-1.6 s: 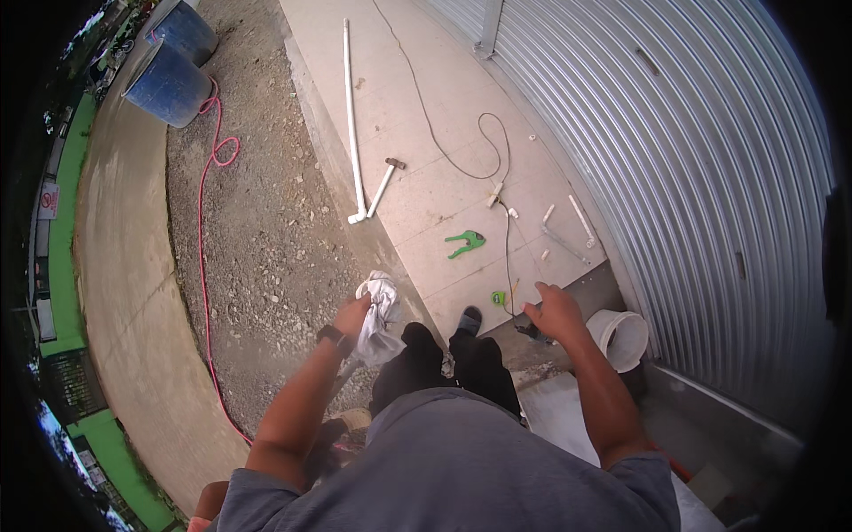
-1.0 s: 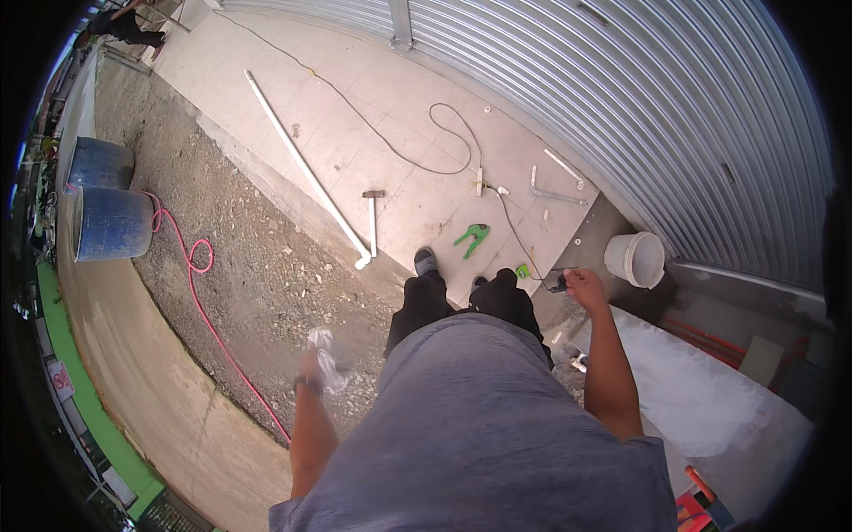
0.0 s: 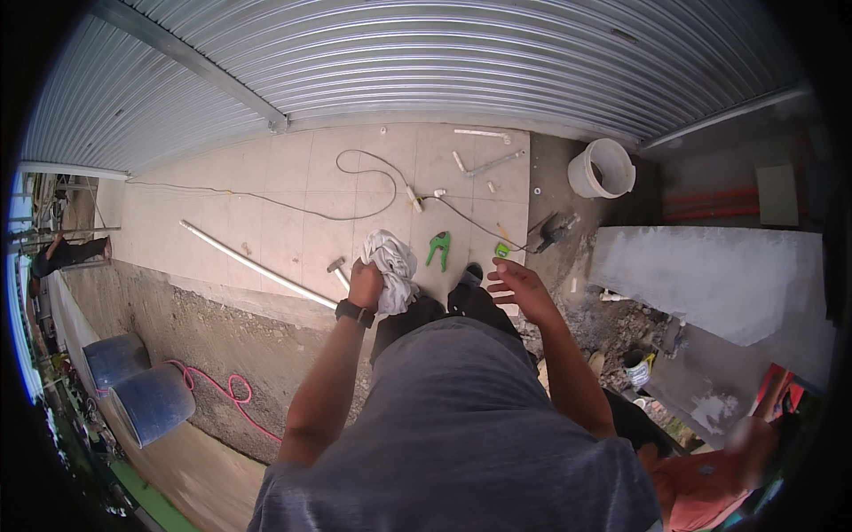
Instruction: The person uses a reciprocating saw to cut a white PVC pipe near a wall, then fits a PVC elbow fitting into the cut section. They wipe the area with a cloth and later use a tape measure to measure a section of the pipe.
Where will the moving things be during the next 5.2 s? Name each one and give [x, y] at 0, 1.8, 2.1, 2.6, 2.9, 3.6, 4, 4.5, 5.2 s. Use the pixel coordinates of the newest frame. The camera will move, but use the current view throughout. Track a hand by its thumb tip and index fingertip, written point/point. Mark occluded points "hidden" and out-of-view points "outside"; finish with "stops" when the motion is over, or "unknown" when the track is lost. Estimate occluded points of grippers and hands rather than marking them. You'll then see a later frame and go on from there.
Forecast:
white cloth: [391, 269] [431, 186] [436, 192] [447, 186] [470, 357] [477, 384] [480, 368] [462, 390] [478, 280]
left hand: [379, 271]/[380, 264] [518, 178]/[529, 159] [450, 160]/[465, 150] [426, 79]/[454, 105] [407, 102]/[422, 111] [302, 103]/outside [248, 173]/outside [243, 154]/outside [312, 274]/[297, 272]
right hand: [499, 268]/[493, 265] [496, 183]/[477, 171] [461, 193]/[462, 190] [459, 232]/[467, 215] [492, 352]/[494, 360] [498, 373]/[499, 380] [496, 372]/[501, 381] [484, 384]/[486, 390] [481, 276]/[493, 268]

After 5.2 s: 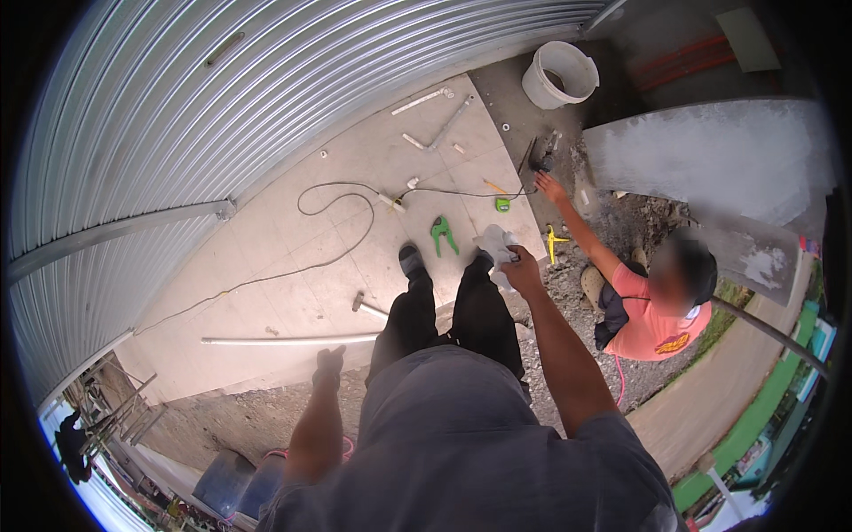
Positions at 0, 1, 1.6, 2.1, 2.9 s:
white cloth: [497, 253] [418, 147] stops
yellow pipe cutter: [552, 242] [552, 242] [552, 242] [552, 240] [475, 171]
left hand: [345, 344]/[330, 347] [382, 316]/[372, 314] [421, 249]/[416, 249] [436, 238]/[433, 239] [429, 248]/[426, 248]
right hand: [503, 266]/[509, 248] [460, 228]/[461, 227] [513, 221]/[511, 226] [551, 254]/[556, 254] [465, 190]/[469, 185]

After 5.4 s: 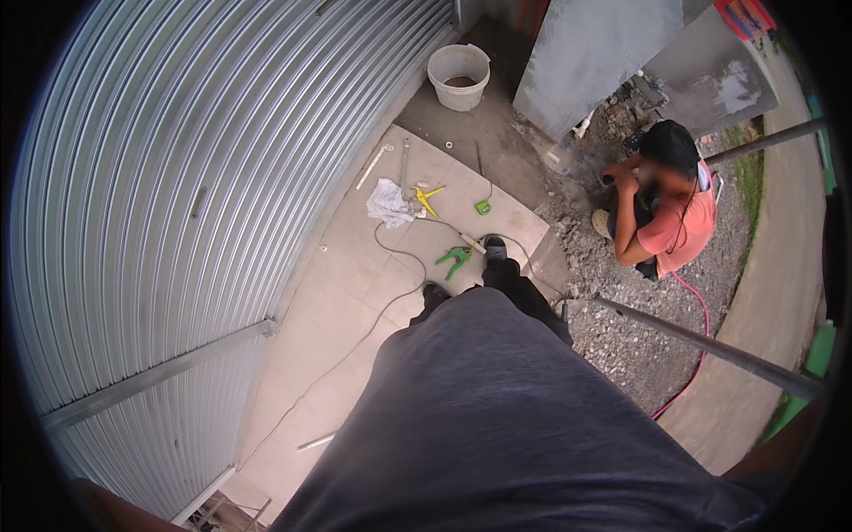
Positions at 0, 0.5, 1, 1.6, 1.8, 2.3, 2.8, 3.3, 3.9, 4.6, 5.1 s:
green tape measure: [483, 206] [483, 206] [483, 206] [483, 206] [481, 210] [464, 259] [394, 296] [524, 253] [554, 183] [551, 177] [540, 234]
right hand: [668, 165]/[645, 106] [661, 154]/[629, 103] [732, 100]/[707, 76] [493, 227]/[495, 211] [486, 218]/[481, 204] [465, 258]/[466, 265] [383, 306]/[388, 290] [518, 257]/[515, 245] [555, 181]/[554, 168] [548, 171]/[550, 173] [535, 231]/[532, 234]

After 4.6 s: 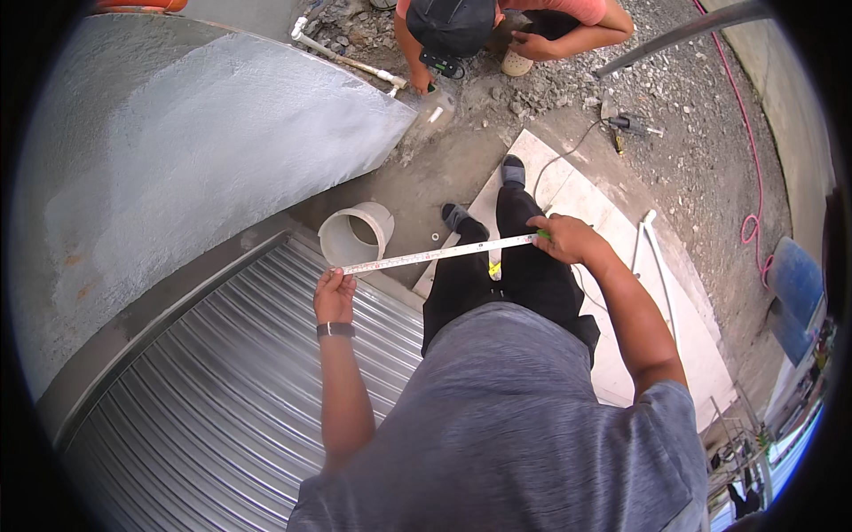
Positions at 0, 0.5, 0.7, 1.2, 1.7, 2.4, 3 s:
green tape measure: [543, 235] [579, 212] [599, 214] [569, 195] [578, 189] [547, 125] [532, 114]
left hand: [339, 269]/[336, 266] [385, 191]/[372, 190] [413, 169]/[417, 170] [244, 267]/[300, 267] [316, 271]/[384, 275] [392, 175]/[381, 169] [438, 125]/[425, 127]
right hand: [538, 242]/[532, 226] [575, 217]/[576, 217] [598, 215]/[596, 218] [572, 197]/[572, 199] [580, 191]/[582, 192] [551, 129]/[553, 128] [524, 107]/[527, 106]

